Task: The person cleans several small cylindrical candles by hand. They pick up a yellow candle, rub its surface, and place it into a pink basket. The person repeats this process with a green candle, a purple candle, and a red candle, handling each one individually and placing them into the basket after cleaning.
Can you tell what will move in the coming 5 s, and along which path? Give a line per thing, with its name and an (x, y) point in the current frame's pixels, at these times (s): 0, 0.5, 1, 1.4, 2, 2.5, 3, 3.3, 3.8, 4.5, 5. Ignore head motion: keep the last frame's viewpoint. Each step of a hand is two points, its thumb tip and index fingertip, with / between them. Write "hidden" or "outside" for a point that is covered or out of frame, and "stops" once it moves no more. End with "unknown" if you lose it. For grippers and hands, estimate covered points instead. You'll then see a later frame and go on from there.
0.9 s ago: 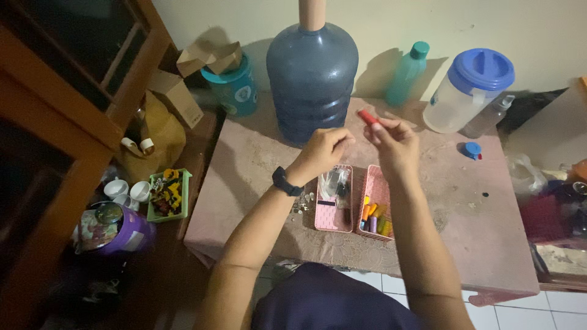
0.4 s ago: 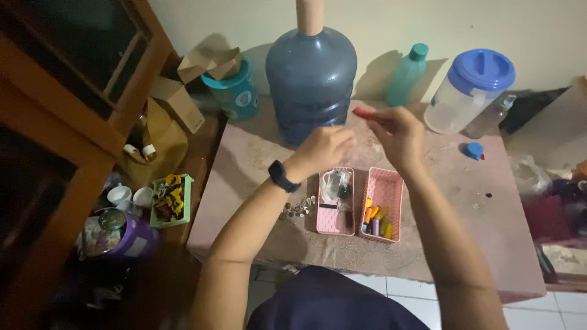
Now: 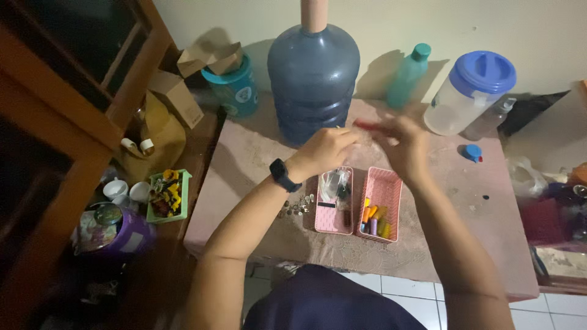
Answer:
small red cylindrical candle: (366, 125) (350, 156) (358, 137) (367, 121) (349, 155) (371, 116) (346, 162) (357, 146) (356, 133) (368, 112) (363, 135)
left hand: (357, 146)/(355, 146) (353, 138)/(350, 137) (353, 140)/(353, 142) (358, 142)/(351, 143) (350, 131)/(347, 137) (352, 136)/(352, 135) (354, 129)/(351, 131) (352, 126)/(351, 128) (351, 134)/(354, 133) (357, 131)/(358, 133) (351, 129)/(354, 130)
right hand: (373, 134)/(376, 127) (361, 159)/(361, 154) (371, 141)/(372, 136) (377, 128)/(383, 122) (365, 158)/(365, 151) (380, 123)/(387, 119) (358, 169)/(362, 161) (368, 149)/(370, 142) (369, 139)/(373, 133) (379, 121)/(388, 119) (369, 137)/(376, 132)

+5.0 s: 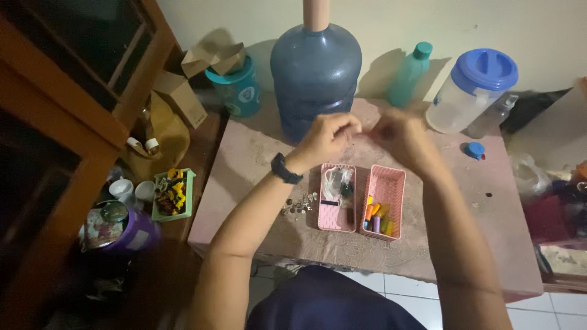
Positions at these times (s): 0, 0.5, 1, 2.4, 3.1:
small red cylindrical candle: (365, 134) (350, 145) (377, 109) (409, 139) (392, 134)
left hand: (353, 128)/(356, 129) (352, 128)/(356, 130) (359, 138)/(361, 142) (324, 115)/(324, 120) (325, 131)/(317, 96)
right hand: (371, 136)/(378, 131) (365, 151)/(368, 144) (380, 116)/(389, 114) (421, 140)/(418, 139) (405, 135)/(401, 134)

